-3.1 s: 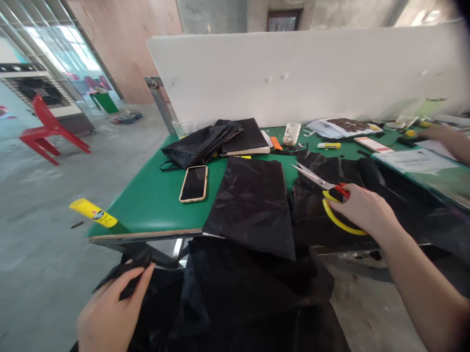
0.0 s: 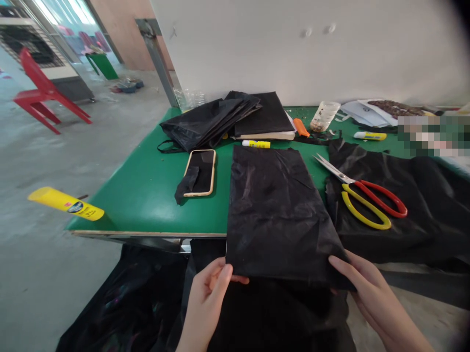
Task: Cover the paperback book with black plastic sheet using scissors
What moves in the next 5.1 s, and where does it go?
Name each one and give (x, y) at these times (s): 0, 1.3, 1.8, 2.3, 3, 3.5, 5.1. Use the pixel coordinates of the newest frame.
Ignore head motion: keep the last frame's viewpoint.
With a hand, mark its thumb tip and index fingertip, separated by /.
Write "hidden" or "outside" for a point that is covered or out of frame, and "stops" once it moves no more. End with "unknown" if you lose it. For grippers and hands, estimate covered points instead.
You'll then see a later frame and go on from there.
paperback book covered in black plastic: (278, 212) (279, 213) (284, 219) (284, 219) (284, 222) (284, 221) (317, 227)
left hand: (232, 263)/(242, 267) (222, 264)/(230, 256) (243, 298)/(243, 286) (218, 296)/(221, 289) (238, 304)/(241, 256) (223, 300)/(234, 277) (257, 317)/(258, 302)
right hand: (326, 254)/(321, 262) (350, 273)/(335, 271) (378, 289)/(376, 268) (303, 304)/(298, 286) (249, 280)/(254, 250) (302, 257)/(325, 287) (434, 284)/(435, 327)

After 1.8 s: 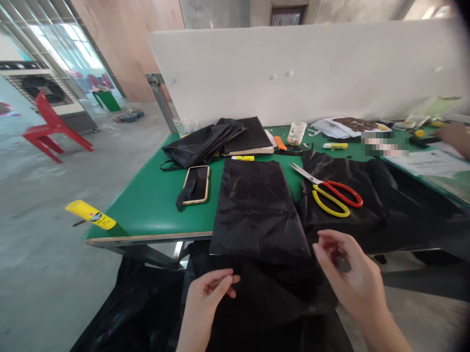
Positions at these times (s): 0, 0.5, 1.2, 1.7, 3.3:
paperback book covered in black plastic: (257, 208) (257, 208) (256, 209) (252, 206) (274, 208)
left hand: (232, 275)/(233, 270) (211, 272)/(214, 270) (223, 262)/(228, 240) (213, 265)/(223, 255) (240, 281)/(243, 276)
right hand: (318, 247)/(320, 235) (269, 263)/(265, 251) (232, 253)/(236, 233) (262, 225)/(276, 242) (327, 226)/(342, 259)

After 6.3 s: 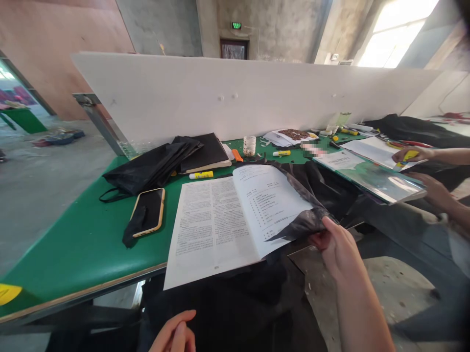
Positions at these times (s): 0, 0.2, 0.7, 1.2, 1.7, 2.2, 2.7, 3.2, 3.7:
paperback book covered in black plastic: (239, 220) (238, 219) (229, 220) (212, 227) (206, 226) (206, 226) (212, 224) (205, 221) (205, 221)
right hand: (320, 220)/(320, 229) (291, 232)/(296, 226) (275, 231)/(275, 222) (242, 242)/(229, 221) (210, 319)/(188, 297) (264, 244)/(269, 257) (252, 249)/(256, 265) (252, 250)/(254, 268) (282, 202)/(288, 197)

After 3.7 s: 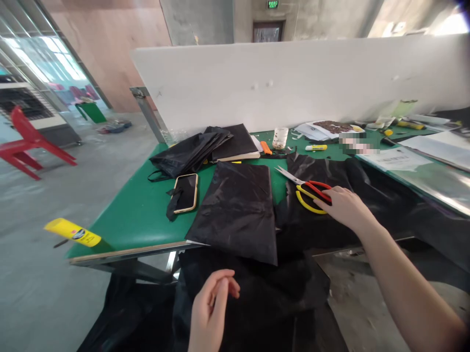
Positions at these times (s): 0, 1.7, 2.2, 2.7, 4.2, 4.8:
scissors with red and yellow handles: (308, 189) hidden hidden (324, 272) hidden (318, 270)
left hand: (225, 279)/(233, 275) (265, 282)/(269, 272) (279, 271)/(278, 269) (276, 264)/(278, 282) stops

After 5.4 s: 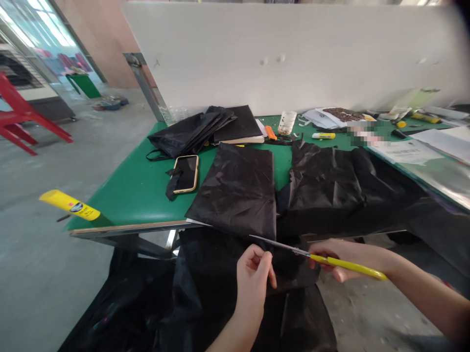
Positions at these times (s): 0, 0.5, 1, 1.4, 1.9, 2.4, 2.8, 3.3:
scissors with red and yellow handles: (316, 258) (303, 254) (301, 253) (303, 254) (295, 254) (284, 248) (286, 247) (290, 248)
left hand: (271, 252)/(267, 266) (273, 252)/(269, 268) (273, 253)/(268, 271) (273, 258)/(268, 275) (271, 259)/(268, 276) (271, 257)/(267, 273) (271, 260)/(266, 275) (269, 264)/(264, 278)
right hand: (336, 283)/(313, 269) (319, 274)/(299, 265) (311, 275)/(302, 263) (313, 274)/(308, 268) (312, 275)/(294, 268) (298, 266)/(289, 265) (293, 265)/(295, 259) (300, 266)/(292, 264)

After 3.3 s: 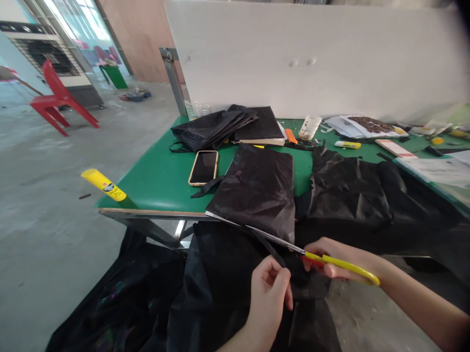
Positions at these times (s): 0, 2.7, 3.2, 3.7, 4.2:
scissors with red and yellow handles: (311, 256) hidden (297, 255) (294, 253) (299, 264)
thin black plastic strip: (273, 250) (272, 256) (272, 255) (273, 256) (270, 267)
left hand: (289, 269)/(283, 282) (287, 274)/(282, 286) (290, 276)/(286, 285) (290, 277)/(286, 286) (283, 288)/(276, 300)

